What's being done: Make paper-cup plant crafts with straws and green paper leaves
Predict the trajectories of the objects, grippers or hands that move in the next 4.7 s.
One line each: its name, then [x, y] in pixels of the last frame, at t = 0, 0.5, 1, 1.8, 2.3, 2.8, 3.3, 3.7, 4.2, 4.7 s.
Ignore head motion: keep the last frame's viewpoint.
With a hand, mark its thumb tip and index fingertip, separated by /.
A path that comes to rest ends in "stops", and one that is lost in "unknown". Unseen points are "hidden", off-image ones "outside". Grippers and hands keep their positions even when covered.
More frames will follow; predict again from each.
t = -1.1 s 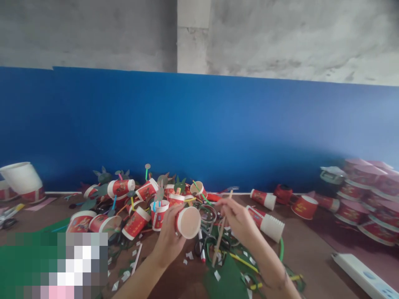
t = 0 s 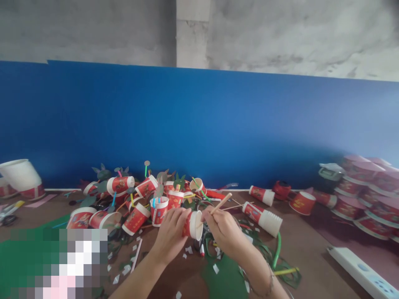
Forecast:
red and white paper cup: [192, 225] [193, 228] [182, 212] [177, 206] [185, 210] [192, 221] [195, 221] [191, 218] stops
long wooden stick: [213, 211] [205, 212] [175, 190] [216, 230] [227, 195] [209, 201] [209, 199] [199, 204] stops
left hand: [185, 226]/[191, 210] [188, 228]/[192, 213] [190, 216]/[182, 204] [183, 209]/[174, 201] [194, 220]/[184, 201] [189, 229]/[185, 206] [190, 230]/[191, 208] [187, 222]/[188, 208] stops
right hand: [205, 211]/[204, 225] [199, 217]/[197, 231] [196, 222]/[200, 237] [228, 241]/[229, 250] [215, 200]/[218, 211] [202, 221]/[203, 226] [207, 213]/[208, 216] [193, 226]/[201, 230] [194, 225]/[197, 228] [194, 224]/[194, 228]

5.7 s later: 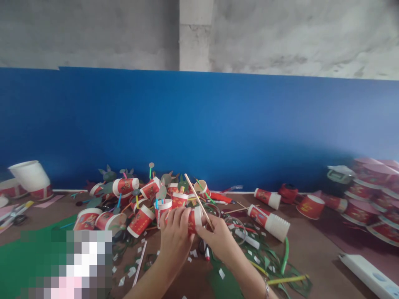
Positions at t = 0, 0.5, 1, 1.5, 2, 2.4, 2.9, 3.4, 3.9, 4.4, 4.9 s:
red and white paper cup: [194, 220] [193, 219] [190, 217] [191, 215] [192, 215] [192, 216] [193, 216] [196, 221] [196, 222] [198, 222] [183, 212]
long wooden stick: [202, 207] [202, 207] [197, 207] [199, 206] [199, 206] [198, 206] [213, 199] [237, 206] [223, 218] [234, 215] [224, 219]
left hand: [187, 224]/[190, 209] [187, 224]/[189, 208] [189, 222]/[186, 207] [190, 224]/[187, 207] [188, 225]/[186, 209] [187, 224]/[187, 208] [190, 223]/[187, 206] [197, 230]/[191, 210] [198, 231]/[193, 210] [203, 235]/[196, 210] [186, 210]/[187, 207]
right hand: [198, 227]/[200, 231] [196, 227]/[197, 230] [195, 225]/[197, 229] [195, 223]/[199, 230] [195, 226]/[196, 228] [197, 224]/[202, 231] [210, 206]/[209, 218] [217, 208]/[210, 212] [207, 215]/[204, 221] [215, 214]/[210, 219] [217, 214]/[222, 230]

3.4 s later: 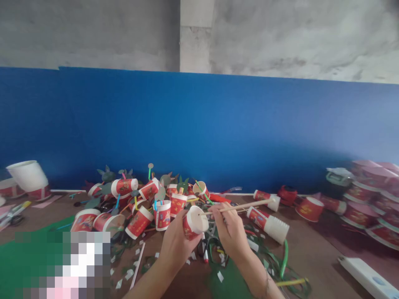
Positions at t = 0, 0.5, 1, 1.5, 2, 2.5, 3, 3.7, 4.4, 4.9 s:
red and white paper cup: [195, 223] [195, 224] [197, 223] [182, 213] [183, 216] [181, 212] [187, 214] [194, 225] stops
long wooden stick: [236, 208] [221, 219] [233, 217] [223, 221] [219, 225] [216, 226] [222, 229] [220, 218] [214, 224] [203, 230]
brown cardboard disc: [200, 220] [200, 220] [202, 221] hidden hidden hidden [187, 211] [194, 225] stops
left hand: [196, 232]/[189, 212] [197, 232]/[192, 212] [202, 237]/[195, 211] [184, 212]/[186, 209] [180, 207]/[189, 214] [178, 205]/[186, 209] [198, 224]/[188, 206] [200, 231]/[194, 212] [200, 234]/[194, 215] [201, 239]/[193, 214]
right hand: [216, 210]/[209, 214] [206, 216]/[203, 223] [213, 216]/[208, 221] [216, 216]/[220, 231] [220, 241]/[212, 230] [215, 235]/[204, 220] [227, 229]/[221, 229] [210, 222]/[206, 222] [207, 227]/[200, 230] [201, 231]/[195, 225]

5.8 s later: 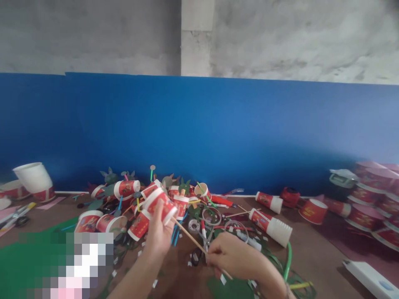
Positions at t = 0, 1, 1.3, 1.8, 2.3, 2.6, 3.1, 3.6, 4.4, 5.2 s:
red and white paper cup: [160, 207] [200, 221] [203, 216] [203, 217] [198, 220] [193, 218] [196, 216] [198, 215] [203, 216] [199, 225]
left hand: [162, 200]/[163, 198] [204, 238]/[196, 207] [192, 218]/[192, 207] [194, 217]/[194, 217] [184, 219]/[184, 224] [179, 218]/[180, 224] [183, 221]/[184, 227] [184, 221]/[185, 223] [196, 226]/[191, 229] [192, 228]/[186, 241]
right hand: [214, 259]/[218, 278] [203, 220]/[201, 205] [205, 218]/[209, 200] [204, 221]/[208, 201] [201, 225]/[207, 200] [203, 221]/[205, 228] [211, 222]/[211, 231] [212, 223]/[212, 229] [213, 221]/[214, 235] [207, 218]/[205, 202]

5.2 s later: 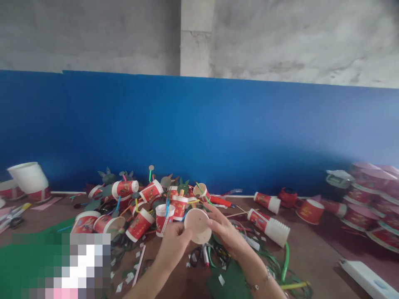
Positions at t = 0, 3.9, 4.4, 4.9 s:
brown cardboard disc: [198, 225] [199, 223] [199, 225] [196, 217]
right hand: [206, 218]/[204, 202] [208, 215]/[204, 204] [207, 219]/[202, 208] [209, 213]/[199, 210]

